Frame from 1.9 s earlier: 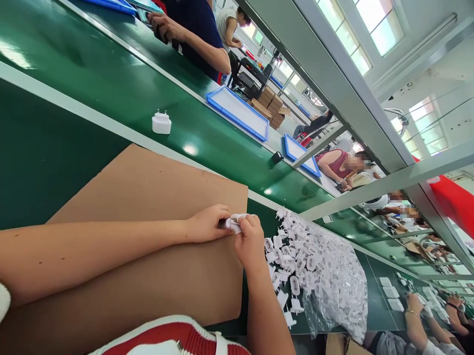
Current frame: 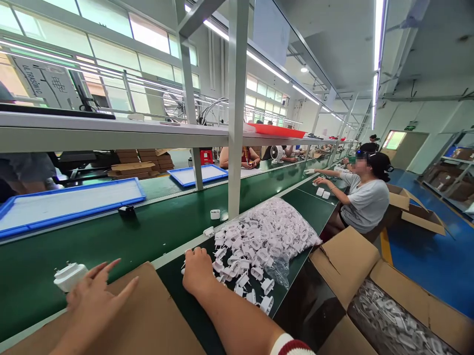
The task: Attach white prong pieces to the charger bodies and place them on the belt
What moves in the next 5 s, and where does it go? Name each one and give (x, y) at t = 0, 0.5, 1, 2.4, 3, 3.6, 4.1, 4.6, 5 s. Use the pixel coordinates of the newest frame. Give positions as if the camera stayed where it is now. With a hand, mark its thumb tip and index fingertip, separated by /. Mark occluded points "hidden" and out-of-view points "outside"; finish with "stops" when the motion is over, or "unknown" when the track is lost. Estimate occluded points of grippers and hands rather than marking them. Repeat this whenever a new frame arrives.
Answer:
white charger body: (215, 214) (215, 214) (215, 214) (98, 350) outside (47, 335) outside outside outside
white prong piece: hidden (151, 285) (157, 283) outside outside (9, 350) outside outside outside
white charger body: hidden (223, 211) (223, 211) (223, 211) (223, 211) (223, 211) (223, 211) (161, 237) (164, 305)
white prong piece: hidden hidden hidden hidden hidden hidden (185, 245) (156, 290) (152, 308)
left hand: (134, 273)/(121, 261) (156, 291)/(160, 279) (153, 282)/(153, 272) (129, 339)/(125, 345) (127, 340)/(128, 347) (105, 309)/(108, 304) (68, 278)/(25, 276) (142, 253)/(141, 250) (119, 342)/(134, 318)
right hand: (185, 278)/(187, 257) (149, 298)/(152, 285) (164, 289)/(161, 289) (145, 321)/(124, 330) (153, 321)/(128, 333) (185, 252)/(190, 236) (182, 249)/(186, 236) (154, 297)/(155, 280) (147, 307)/(152, 300)

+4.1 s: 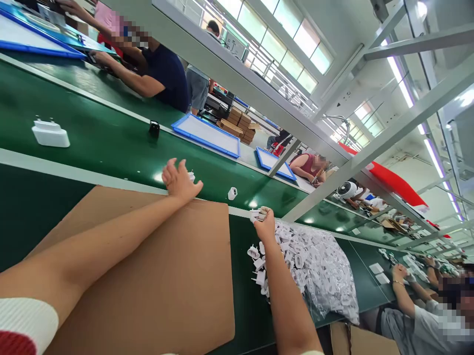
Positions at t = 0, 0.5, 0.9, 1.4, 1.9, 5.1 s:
white charger body: (190, 178) (176, 179) (176, 179) (176, 179) (176, 179) hidden
white prong piece: (190, 175) (177, 172) (177, 172) (177, 172) (177, 172) hidden
white charger body: (233, 193) (232, 193) (221, 238) (200, 242) (183, 243) hidden
white prong piece: (256, 215) (235, 231) (231, 242) (224, 248) (207, 245) hidden
left hand: (201, 181)/(191, 165) (231, 197)/(229, 194) (207, 243)/(215, 236) (207, 253)/(208, 247) (208, 253)/(204, 252) unknown
right hand: (254, 217)/(259, 208) (234, 235)/(236, 224) (232, 240)/(231, 235) (223, 247)/(223, 247) (215, 246)/(209, 247) unknown

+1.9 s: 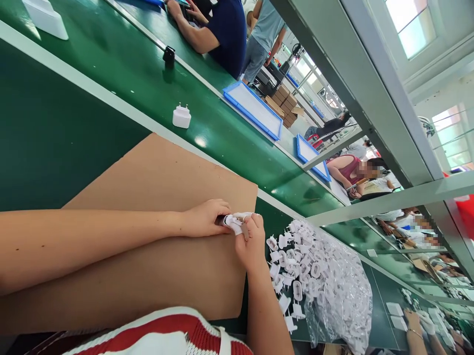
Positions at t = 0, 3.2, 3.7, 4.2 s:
white charger body: (223, 220) hidden hidden (219, 131)

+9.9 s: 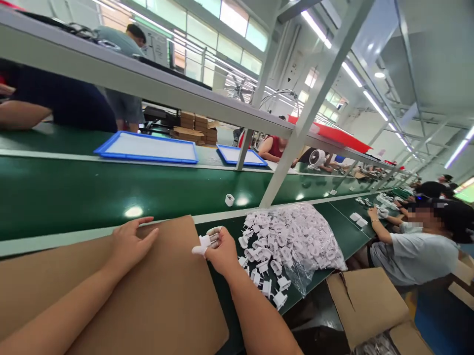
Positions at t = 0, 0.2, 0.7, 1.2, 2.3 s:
white charger body: (230, 200) (230, 200) (230, 200) (204, 202) (156, 279)
white prong piece: (205, 241) (205, 239) (205, 238) (194, 253) (174, 271)
left hand: (154, 227)/(153, 220) (154, 227)/(153, 219) (155, 228)/(156, 220) (207, 206)/(201, 195) (175, 275)/(171, 279)
right hand: (189, 251)/(207, 235) (200, 238)/(207, 232) (204, 240)/(209, 231) (189, 259)/(192, 250) (190, 270)/(176, 273)

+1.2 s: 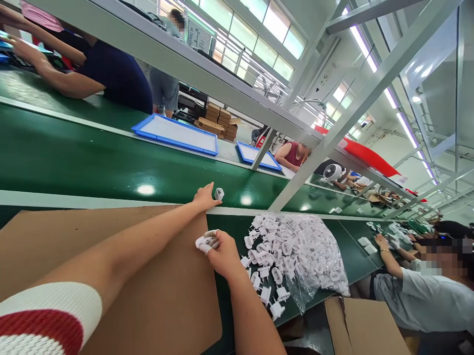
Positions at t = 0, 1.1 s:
white charger body: (219, 194) (166, 259)
white prong piece: (203, 243) (184, 255)
left hand: (220, 199)/(216, 187) (184, 260)/(179, 262)
right hand: (197, 247)/(202, 239) (197, 258)/(185, 258)

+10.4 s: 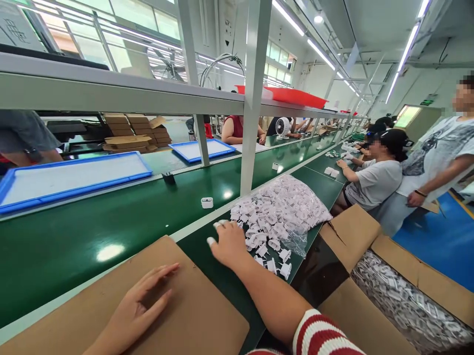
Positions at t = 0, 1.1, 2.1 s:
white charger body: (207, 202) (207, 202) (162, 286)
white prong piece: hidden (204, 255) (179, 268)
left hand: (167, 287)/(177, 266) (178, 220)/(167, 203) (173, 287)/(171, 282)
right hand: (209, 242)/(213, 231) (209, 256)/(202, 254) (179, 272)/(174, 264)

